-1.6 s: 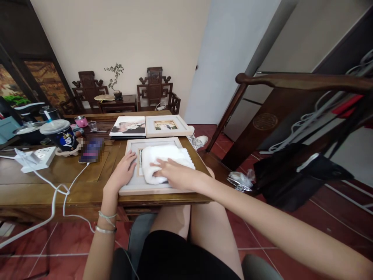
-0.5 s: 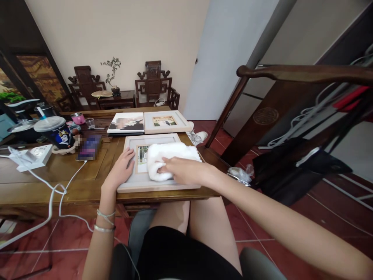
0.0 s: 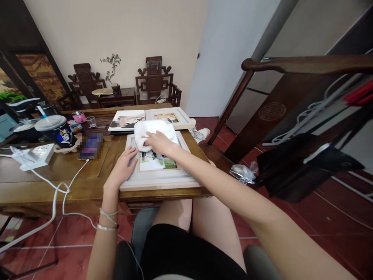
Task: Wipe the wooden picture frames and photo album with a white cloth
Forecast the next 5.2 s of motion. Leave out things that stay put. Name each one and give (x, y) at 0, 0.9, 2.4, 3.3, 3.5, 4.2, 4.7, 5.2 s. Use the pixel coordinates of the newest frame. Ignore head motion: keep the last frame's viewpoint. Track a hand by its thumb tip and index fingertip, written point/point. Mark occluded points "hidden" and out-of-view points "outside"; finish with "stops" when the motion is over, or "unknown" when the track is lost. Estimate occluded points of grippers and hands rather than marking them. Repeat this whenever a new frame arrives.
white cloth: (155, 134) (195, 163) (176, 166) (184, 167) (200, 159) (151, 135) (150, 162) (151, 156)
left hand: (138, 158)/(139, 151) (137, 159)/(140, 152) (136, 159)/(139, 151) (135, 158)/(138, 151) (135, 159)/(139, 151) (132, 151)/(132, 138) (130, 150)/(131, 138) (132, 150)/(134, 141)
right hand: (152, 144)/(145, 147) (206, 174)/(187, 179) (173, 182)/(163, 184) (179, 185)/(168, 186) (208, 175)/(191, 177) (149, 148)/(138, 145) (151, 175)/(140, 178) (143, 172)/(137, 171)

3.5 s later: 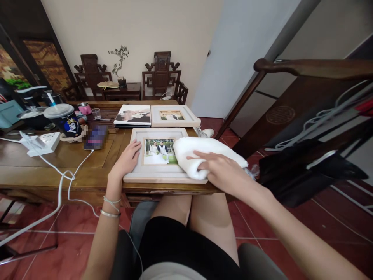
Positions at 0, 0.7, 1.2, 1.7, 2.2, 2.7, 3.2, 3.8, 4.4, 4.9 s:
white cloth: (204, 156) (157, 130) (154, 156) (156, 150) (163, 166) (170, 127) (157, 129) (194, 142) (185, 131) (201, 163)
left hand: (139, 152)/(143, 145) (138, 143)/(137, 132) (136, 142)/(137, 131) (138, 143)/(140, 134) (141, 147)/(144, 142) (136, 152)/(146, 146) (136, 153)/(147, 147) (136, 151)/(146, 144) (144, 149)/(145, 141) (144, 148)/(146, 141)
right hand: (212, 172)/(194, 173) (153, 142)/(142, 139) (155, 168)/(144, 171) (147, 164)/(141, 164) (159, 181)/(153, 184) (180, 140)/(160, 139) (154, 137)/(148, 139) (200, 153)/(186, 157) (186, 143)/(174, 140) (210, 179)/(186, 180)

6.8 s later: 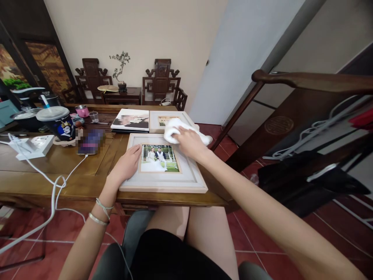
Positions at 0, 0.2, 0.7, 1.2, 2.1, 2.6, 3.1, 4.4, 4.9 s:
white cloth: (182, 131) (149, 132) (179, 133) (204, 166) (197, 171) (178, 138) (184, 171) (168, 150) (159, 153)
left hand: (139, 157)/(144, 148) (139, 156)/(144, 149) (139, 156)/(143, 149) (140, 156)/(144, 148) (139, 156)/(143, 148) (140, 156)/(144, 148) (140, 156)/(143, 148) (140, 157)/(144, 148) (144, 151)/(142, 141)
right hand: (182, 142)/(172, 139) (150, 140)/(142, 141) (180, 142)/(173, 145) (218, 183)/(201, 191) (200, 182)/(183, 188) (175, 153)/(162, 145) (189, 183)/(172, 189) (164, 163)/(150, 159) (152, 167)/(143, 165)

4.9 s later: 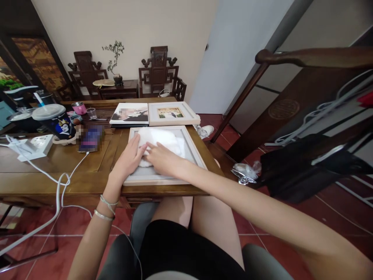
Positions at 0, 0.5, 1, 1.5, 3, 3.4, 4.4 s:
white cloth: (160, 146) (156, 163) (188, 167) (181, 172) (197, 135) (215, 161) (151, 127)
left hand: (144, 145)/(142, 135) (133, 137)/(142, 137) (143, 149)/(145, 144) (143, 149)/(144, 141) (144, 148)/(145, 142) (144, 149)/(143, 142) (145, 150)/(147, 144)
right hand: (153, 161)/(144, 159) (140, 183)/(138, 180) (173, 184)/(164, 182) (168, 188)/(160, 188) (201, 147)/(183, 146) (220, 180)/(195, 176) (150, 135)/(142, 137)

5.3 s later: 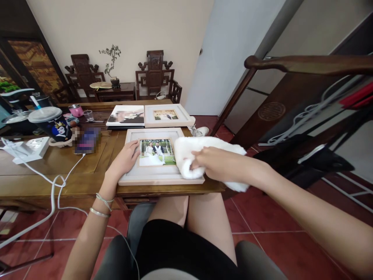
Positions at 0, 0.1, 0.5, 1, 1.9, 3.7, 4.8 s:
white cloth: (205, 158) (206, 164) (183, 127) (195, 167) (190, 167) (182, 159) (167, 161)
right hand: (209, 166)/(196, 176) (212, 172)/(197, 182) (182, 138)/(171, 135) (199, 178)/(182, 180) (197, 179)/(184, 186) (182, 169)/(168, 175) (168, 171)/(151, 176)

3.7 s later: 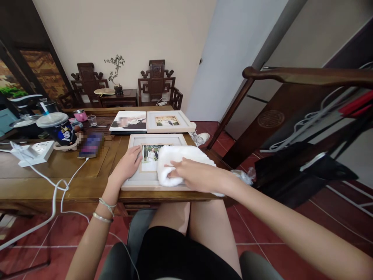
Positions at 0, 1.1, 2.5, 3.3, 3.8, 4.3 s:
white cloth: (184, 165) (169, 167) (154, 138) (157, 129) (157, 134) (194, 144)
left hand: (141, 156)/(143, 149) (141, 155)/(144, 148) (140, 149)/(137, 137) (143, 156)/(143, 147) stops
right hand: (184, 175)/(170, 181) (170, 177)/(153, 181) (145, 152)/(137, 150) (153, 141)/(140, 138) (155, 145)/(145, 146) (194, 151)/(186, 158)

